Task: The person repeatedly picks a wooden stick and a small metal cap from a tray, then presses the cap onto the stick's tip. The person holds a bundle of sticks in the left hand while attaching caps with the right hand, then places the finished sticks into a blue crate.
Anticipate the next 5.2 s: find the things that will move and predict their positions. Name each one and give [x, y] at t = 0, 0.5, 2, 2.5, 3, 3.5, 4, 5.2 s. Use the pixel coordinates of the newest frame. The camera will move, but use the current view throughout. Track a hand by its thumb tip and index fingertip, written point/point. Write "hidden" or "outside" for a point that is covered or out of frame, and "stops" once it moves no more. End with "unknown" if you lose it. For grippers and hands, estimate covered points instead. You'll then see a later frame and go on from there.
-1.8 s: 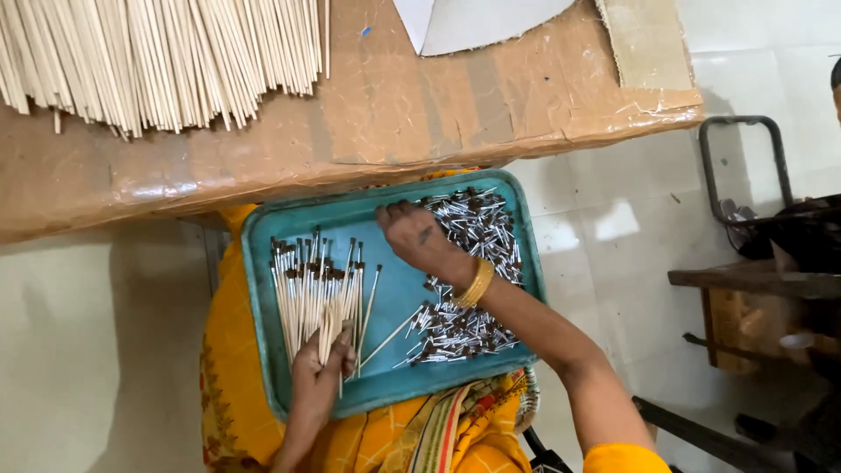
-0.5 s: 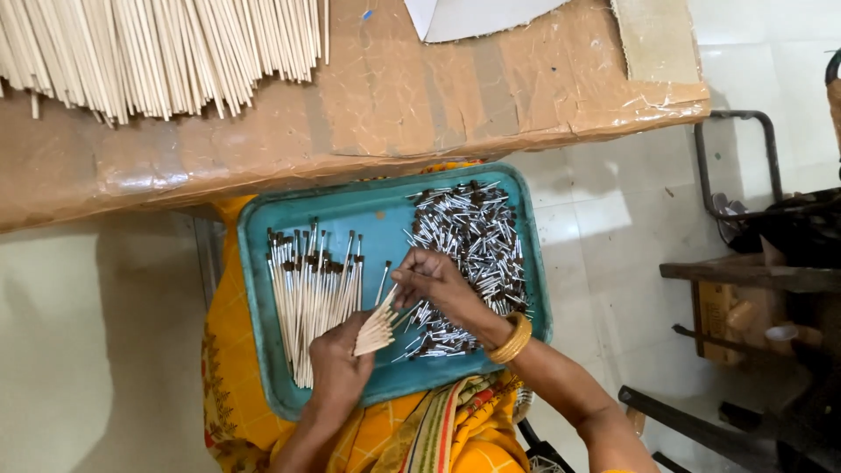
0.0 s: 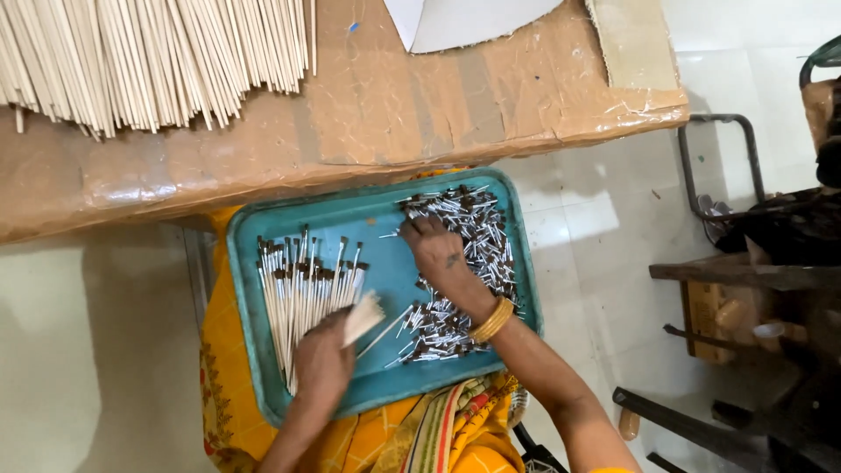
bundle of wooden sticks: [360, 321] [321, 336] [312, 339] [333, 337] [333, 334] [354, 328] [371, 334] [349, 333]
wooden stick: hidden hidden hidden [366, 323] [368, 320] [368, 314] [375, 309] hidden
left hand: [348, 336]/[350, 310] [341, 328]/[348, 326] [331, 337]/[341, 327] [358, 325]/[372, 314] [361, 326]/[369, 311] [369, 324]/[369, 308] [368, 337]/[372, 304] [374, 330]/[371, 319]
right hand: [412, 251]/[405, 226] [414, 221]/[416, 212] [379, 244]/[378, 234] [394, 266]/[392, 271] [394, 263]/[392, 272] [385, 272]/[387, 279] [385, 272]/[392, 277] [406, 262]/[403, 265]

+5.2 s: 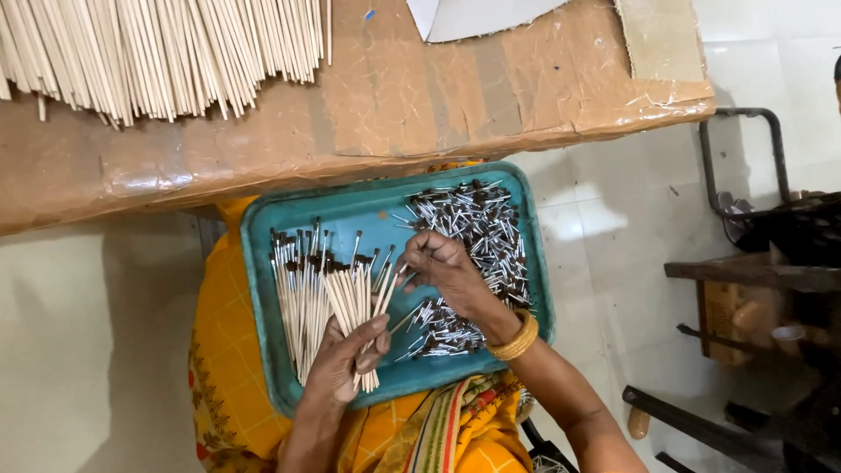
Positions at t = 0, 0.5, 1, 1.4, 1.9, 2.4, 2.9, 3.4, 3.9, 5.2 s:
bundle of wooden sticks: [355, 325] [356, 323] [323, 326] [337, 318] [373, 317] [337, 328] [337, 328] [352, 326] [326, 331] [384, 300]
small metal cap: hidden hidden hidden [398, 251] [394, 274] hidden hidden hidden hidden hidden
left hand: [380, 322]/[377, 311] [385, 321]/[383, 313] [339, 326]/[337, 312] [360, 312]/[367, 297] [368, 326]/[366, 303] [351, 321]/[362, 314] [365, 320]/[368, 313] [344, 338]/[345, 308] [340, 327]/[347, 332] [374, 323]/[374, 294]
right hand: [413, 255]/[409, 258] [410, 270]/[410, 274] [408, 230]/[407, 220] [404, 242]/[403, 244] [392, 264]/[395, 269] [395, 216]/[393, 208] [398, 254]/[398, 259] [384, 265]/[384, 268] [392, 223]/[393, 219] [406, 223]/[397, 206]

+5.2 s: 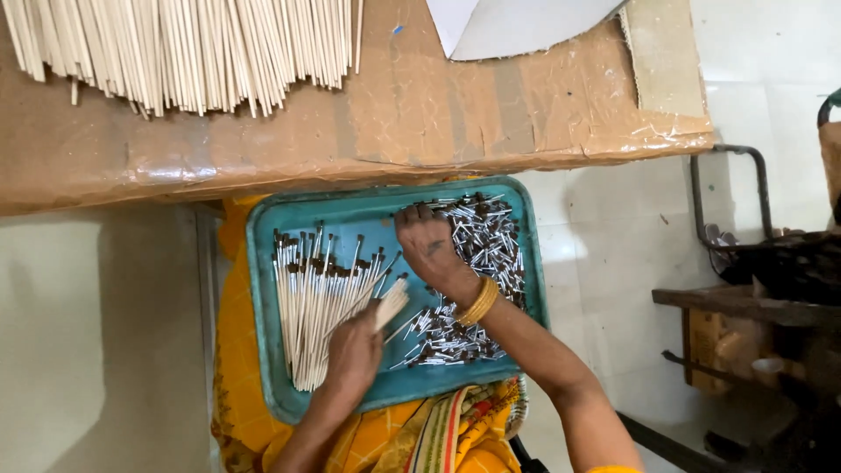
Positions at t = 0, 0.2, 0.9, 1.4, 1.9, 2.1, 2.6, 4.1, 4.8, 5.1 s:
bundle of wooden sticks: [388, 309] [332, 310] [346, 330] [357, 330] [336, 327] [341, 328] [344, 330] [355, 326] [330, 337] [331, 333]
small metal cap: hidden hidden [408, 269] [391, 277] [402, 279] hidden hidden hidden hidden hidden
wooden stick: hidden hidden hidden hidden hidden [364, 314] [380, 319] [378, 317] hidden hidden
small metal cap: hidden hidden hidden hidden hidden [406, 252] [402, 280] [396, 287] hidden hidden
left hand: [376, 332]/[378, 303] [340, 324]/[343, 308] [369, 321]/[380, 307] [345, 338]/[350, 307] [356, 317]/[359, 314] [362, 318]/[372, 303] [377, 322]/[382, 312] [374, 329]/[377, 314] [343, 334]/[350, 324] [352, 336]/[353, 327]
right hand: [414, 234]/[406, 216] [417, 233]/[409, 214] [414, 258]/[414, 261] [407, 258]/[405, 257] [416, 231]/[418, 220] [405, 259]/[405, 254] [405, 273]/[409, 274] [396, 281]/[395, 286] [421, 241]/[415, 225] [413, 229]/[417, 222]

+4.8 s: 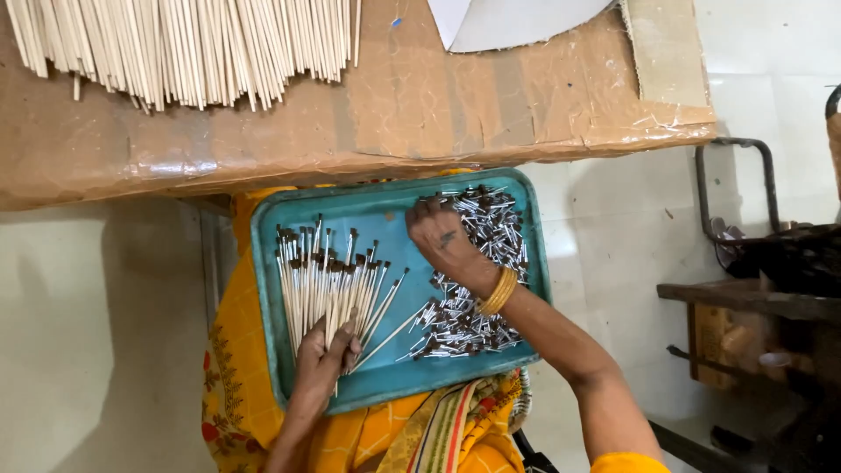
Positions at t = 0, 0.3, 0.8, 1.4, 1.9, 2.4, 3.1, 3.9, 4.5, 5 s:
bundle of wooden sticks: [336, 328] [337, 325] [358, 321] [371, 311] [338, 325] [350, 320] [366, 307] [342, 319] [367, 316] [385, 309]
small metal cap: hidden hidden hidden hidden hidden hidden hidden hidden [427, 262] [412, 270]
left hand: [349, 325]/[356, 316] [358, 327]/[359, 318] [387, 314]/[392, 303] [389, 318]/[396, 306] [350, 326]/[362, 316] [377, 312]/[391, 298] [359, 315]/[355, 286] [362, 315]/[364, 291] [391, 309]/[403, 295] [384, 324]/[389, 298]
right hand: [427, 233]/[420, 218] [418, 221]/[422, 214] [423, 260]/[422, 263] [410, 271]/[411, 276] [418, 226]/[412, 211] [413, 245]/[412, 251] [423, 244]/[414, 239] [434, 207]/[443, 200] [437, 250]/[433, 256] [414, 258]/[414, 264]

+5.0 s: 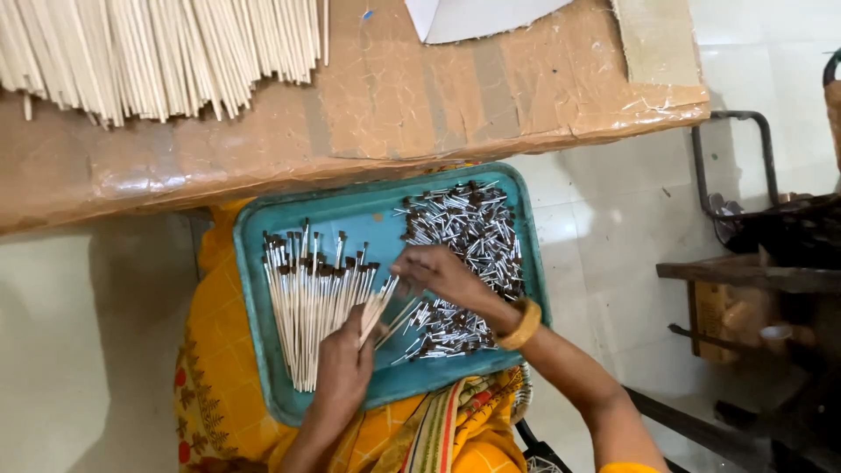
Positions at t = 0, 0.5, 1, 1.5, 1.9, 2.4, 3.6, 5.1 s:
bundle of wooden sticks: [371, 317] [336, 325] [347, 330] [328, 335] [335, 331] [342, 322] [344, 326] [335, 329]
wooden stick: hidden hidden [383, 310] [393, 325] [393, 325] [393, 325] hidden hidden
small metal cap: hidden hidden [398, 281] [385, 262] hidden hidden hidden hidden
small metal cap: hidden hidden hidden hidden [384, 264] [389, 282] hidden hidden
left hand: [370, 332]/[374, 304] [352, 326]/[353, 335] [374, 320]/[381, 310] [338, 336]/[347, 325] [356, 324]/[370, 308] [371, 323]/[376, 311] [356, 322]/[365, 326] [344, 338]/[353, 324]
right hand: [398, 264]/[398, 270] [399, 229]/[403, 222] [403, 269]/[404, 269] [399, 228]/[397, 216] [389, 254]/[388, 255] [389, 271]/[392, 276] [433, 226]/[429, 216] [430, 249]/[413, 239]

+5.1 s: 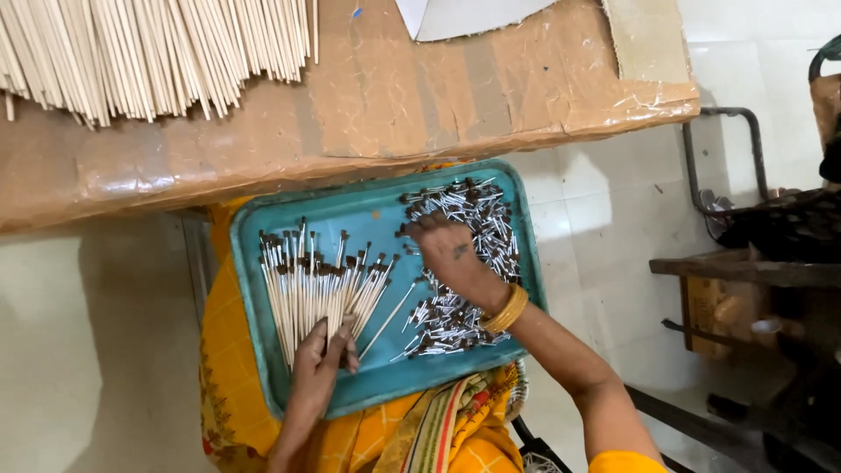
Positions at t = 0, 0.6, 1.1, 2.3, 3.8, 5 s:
bundle of wooden sticks: [335, 323] [350, 323] [370, 323] [351, 316] [363, 301] [322, 326]
small metal cap: hidden [405, 263] [405, 281] hidden hidden hidden
left hand: [344, 333]/[353, 319] [369, 311]/[384, 299] [379, 327]/[385, 304] [382, 317]/[386, 305] [390, 309]/[396, 296] [339, 324]/[342, 309]
right hand: [429, 242]/[411, 232] [414, 254]/[414, 259] [406, 275]/[411, 278] [405, 268]/[413, 271] [417, 256]/[417, 258] [361, 229]/[366, 224]

